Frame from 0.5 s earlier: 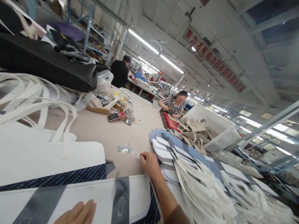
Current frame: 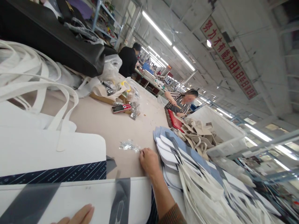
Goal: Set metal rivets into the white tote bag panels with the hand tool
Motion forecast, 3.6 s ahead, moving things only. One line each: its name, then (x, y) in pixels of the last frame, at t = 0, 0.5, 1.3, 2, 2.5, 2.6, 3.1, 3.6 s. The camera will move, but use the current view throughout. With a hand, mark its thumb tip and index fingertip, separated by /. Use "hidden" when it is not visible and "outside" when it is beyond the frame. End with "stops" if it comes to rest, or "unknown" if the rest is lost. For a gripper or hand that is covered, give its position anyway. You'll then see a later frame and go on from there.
cream-wrapped hand tool: (147, 204) (147, 204) (147, 204) (147, 204) (159, 179) (159, 179) (134, 183) (112, 181)
small metal washer: (140, 151) (122, 169) (90, 186) (89, 185) (90, 188) (90, 188) (90, 188) hidden
right hand: (143, 152)/(141, 154) (123, 165)/(123, 174) (96, 185)/(94, 192) (97, 185)/(90, 191) (156, 177)/(157, 170) (159, 181)/(158, 173) (147, 168)/(149, 165) (134, 159)/(130, 166)

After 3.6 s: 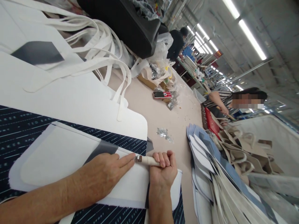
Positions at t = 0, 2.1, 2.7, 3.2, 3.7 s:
white and navy tote bag panel: (96, 169) (102, 169) (111, 169) stops
cream-wrapped hand tool: (154, 161) (116, 145) (146, 156) (136, 147) hidden
left hand: (115, 167)/(133, 161) (119, 166)/(131, 164) (124, 170)/(131, 170) unknown
right hand: (174, 150)/(169, 155) (111, 129)/(109, 141) (145, 131)/(139, 140) (131, 128)/(127, 138) unknown

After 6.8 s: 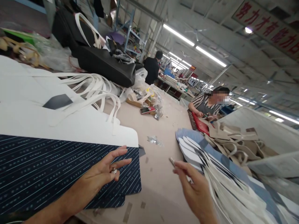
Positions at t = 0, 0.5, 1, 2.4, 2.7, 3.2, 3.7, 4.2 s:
white and navy tote bag panel: (63, 157) (63, 157) (63, 157) (64, 160) (64, 163) (64, 164) (64, 166) (114, 194)
small metal rivet: (114, 171) (107, 173) hidden (138, 172) (141, 173) (140, 173) (139, 172) (160, 185)
left hand: (121, 170)/(127, 151) (109, 172)/(121, 152) (112, 172)/(124, 155) (87, 129)/(93, 125) (94, 125)/(94, 125) (86, 138)/(95, 130) (88, 137)/(94, 129) (133, 159)/(130, 159)
right hand: (179, 169)/(175, 165) (114, 176)/(100, 170) (105, 180)/(101, 176) (137, 172)/(135, 171) (140, 172)/(137, 171) (139, 172)/(137, 172) (139, 172)/(136, 171) (159, 185)/(158, 185)

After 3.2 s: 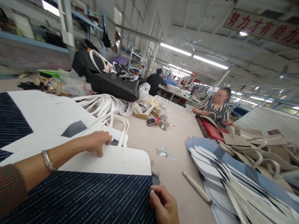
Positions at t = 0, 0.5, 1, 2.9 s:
white and navy tote bag panel: (79, 184) (80, 185) (127, 216) outside
small metal rivet: (152, 192) (151, 190) (175, 205) (140, 218)
left hand: (98, 155)/(106, 146) (100, 154)/(105, 145) (143, 175)/(141, 175) (140, 189)/(138, 197)
right hand: (151, 191)/(148, 190) (151, 190)/(148, 189) (174, 205)/(173, 206) (145, 217)/(141, 223)

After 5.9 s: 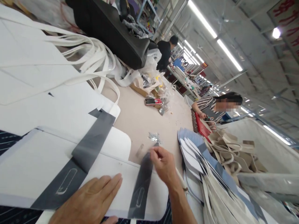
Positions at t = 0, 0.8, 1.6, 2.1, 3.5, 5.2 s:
white and navy tote bag panel: hidden (83, 177) (84, 178) (82, 179) (77, 180) (86, 180)
cream-wrapped hand tool: (182, 180) (182, 180) (182, 180) (182, 180) (137, 162) (109, 144)
small metal washer: (150, 151) (121, 166) (122, 162) (123, 162) hidden hidden
right hand: (153, 150)/(149, 153) (125, 165)/(120, 169) (123, 165)/(122, 163) (126, 164)/(121, 161) (160, 147)/(154, 154) (98, 130)/(97, 145)

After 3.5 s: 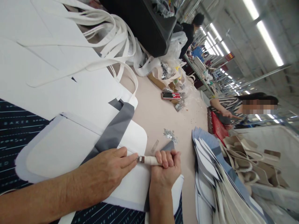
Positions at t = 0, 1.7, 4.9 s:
white and navy tote bag panel: (96, 165) (99, 168) outside
cream-wrapped hand tool: (156, 161) (132, 139) (236, 223)
left hand: (126, 172)/(129, 170) (122, 166)/(134, 165) (139, 155)/(147, 150)
right hand: (181, 148)/(173, 155) (122, 123)/(119, 139) (133, 179)/(129, 176)

